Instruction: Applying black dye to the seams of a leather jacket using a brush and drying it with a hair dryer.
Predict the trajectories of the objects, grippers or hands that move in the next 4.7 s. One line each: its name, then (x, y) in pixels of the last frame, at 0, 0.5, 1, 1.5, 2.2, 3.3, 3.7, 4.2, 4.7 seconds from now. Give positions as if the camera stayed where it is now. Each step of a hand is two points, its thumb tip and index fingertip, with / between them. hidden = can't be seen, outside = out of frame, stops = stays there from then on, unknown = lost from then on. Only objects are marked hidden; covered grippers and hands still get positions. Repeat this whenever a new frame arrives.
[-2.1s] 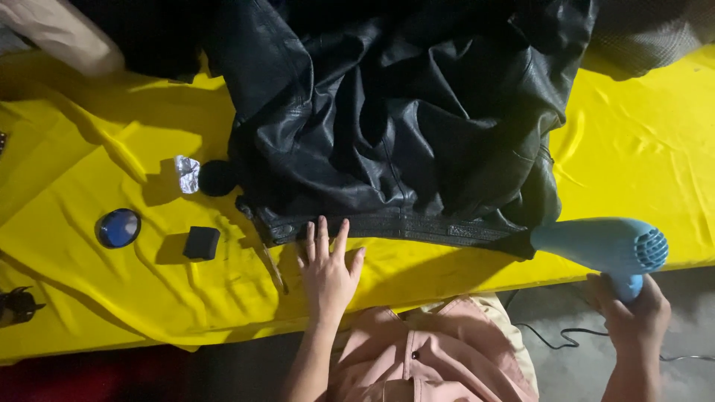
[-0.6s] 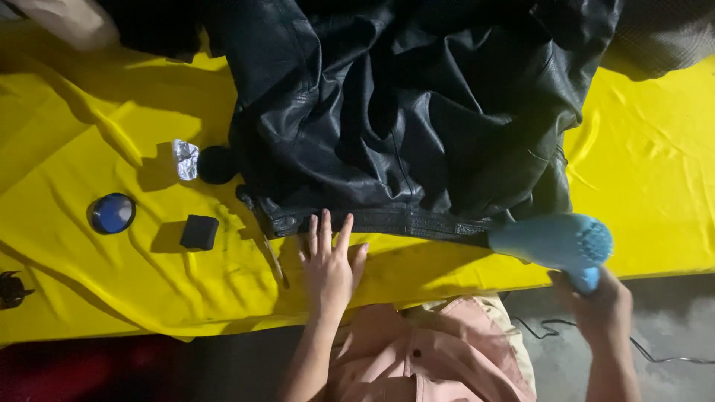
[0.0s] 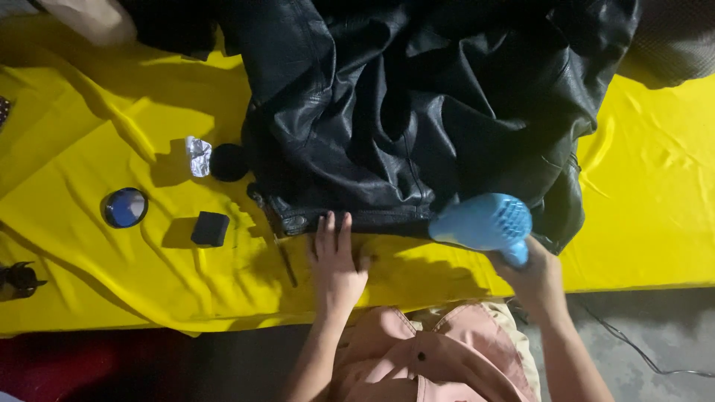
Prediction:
light blue hair dryer: (489, 226) (461, 217) (415, 205) (391, 198) (306, 197) (405, 202) (345, 199) (438, 211) (467, 211)
left hand: (366, 252)/(348, 213) (352, 256)/(337, 215) (343, 260)/(319, 217) (304, 270)/(262, 246) (291, 271)/(251, 254) (299, 264)/(263, 249) stops
right hand: (480, 256)/(502, 251) (459, 250)/(477, 234) (422, 245)/(435, 224) (400, 237)/(411, 211) (326, 232)/(335, 211) (415, 238)/(427, 220) (364, 234)/(370, 208) (449, 248)/(460, 228) (469, 249)/(485, 224)

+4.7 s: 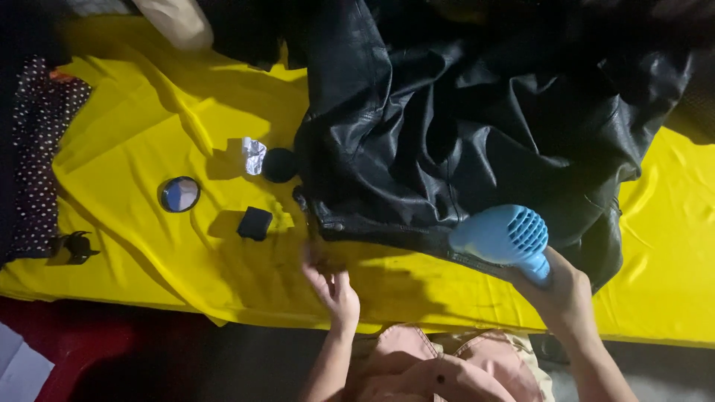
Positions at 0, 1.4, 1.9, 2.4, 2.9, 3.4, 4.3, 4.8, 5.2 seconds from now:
light blue hair dryer: (506, 237) (628, 297) (602, 285) (561, 271) (573, 270) (432, 224) (361, 223) (360, 225) (371, 212)
left hand: (339, 268)/(307, 246) (345, 264)/(317, 245) (345, 265)/(316, 245) (344, 266)/(315, 245) (341, 265)/(313, 245) (337, 274)/(308, 240) (324, 284)/(290, 251) (326, 281)/(291, 245) (323, 287)/(290, 248)
right hand: (505, 274)/(523, 251) (622, 333)/(643, 350) (601, 324)/(618, 327) (566, 306)/(579, 298) (576, 308)/(592, 304) (443, 261)/(455, 240) (376, 256)/(385, 231) (376, 255)/(383, 232) (388, 248)/(396, 226)

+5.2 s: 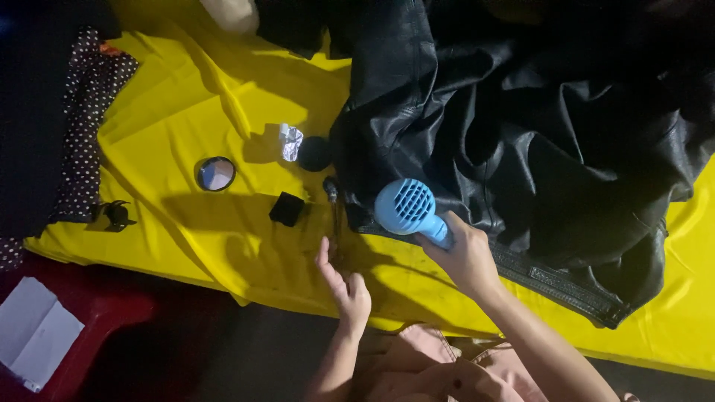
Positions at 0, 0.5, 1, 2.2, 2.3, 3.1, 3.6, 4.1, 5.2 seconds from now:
light blue hair dryer: (408, 210) (403, 222) (443, 219) (435, 230) (421, 225) (396, 227) (399, 214) (389, 227) (546, 268)
left hand: (351, 280)/(323, 238) (352, 277)/(326, 240) (354, 278)/(328, 239) (353, 276)/(331, 243) (353, 275)/(331, 245) (353, 274)/(329, 244) (354, 275)/(330, 244) (355, 274)/(333, 245) (357, 275)/(337, 244)
right hand: (422, 247)/(432, 226) (418, 254)/(428, 234) (456, 257)/(467, 236) (451, 264)/(460, 244) (437, 256)/(447, 243) (412, 258)/(420, 242) (411, 246)/(421, 230) (404, 254)/(413, 235) (549, 301)/(562, 280)

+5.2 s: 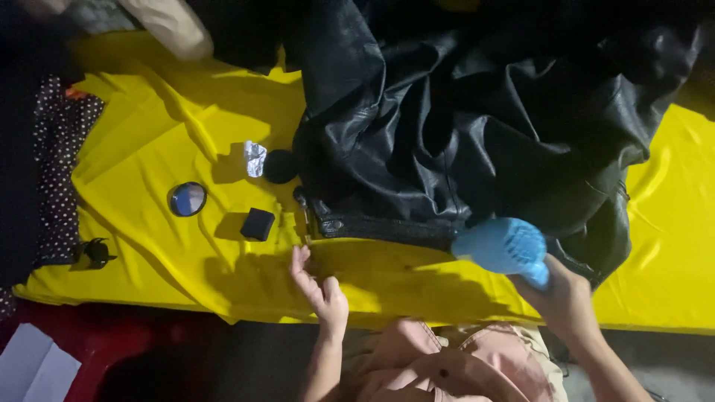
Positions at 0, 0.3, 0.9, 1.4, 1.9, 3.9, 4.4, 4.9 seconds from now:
light blue hair dryer: (506, 248) (559, 270) (646, 307) (666, 285) (653, 259) hidden hidden (704, 245)
thin dye brush: (308, 233) (308, 233) (308, 233) (308, 233) (308, 233) (307, 248) (257, 203) (266, 183)
left hand: (325, 280)/(298, 252) (328, 279)/(300, 253) (334, 272)/(311, 250) (333, 275)/(311, 250) (332, 278)/(309, 251) (309, 269)/(317, 270) (258, 217)/(255, 204) (265, 186)/(266, 177)
right hand: (512, 280)/(523, 257) (570, 303)/(598, 311) (660, 345)/(678, 353) (679, 312)/(676, 300) (679, 304)/(673, 286) unknown

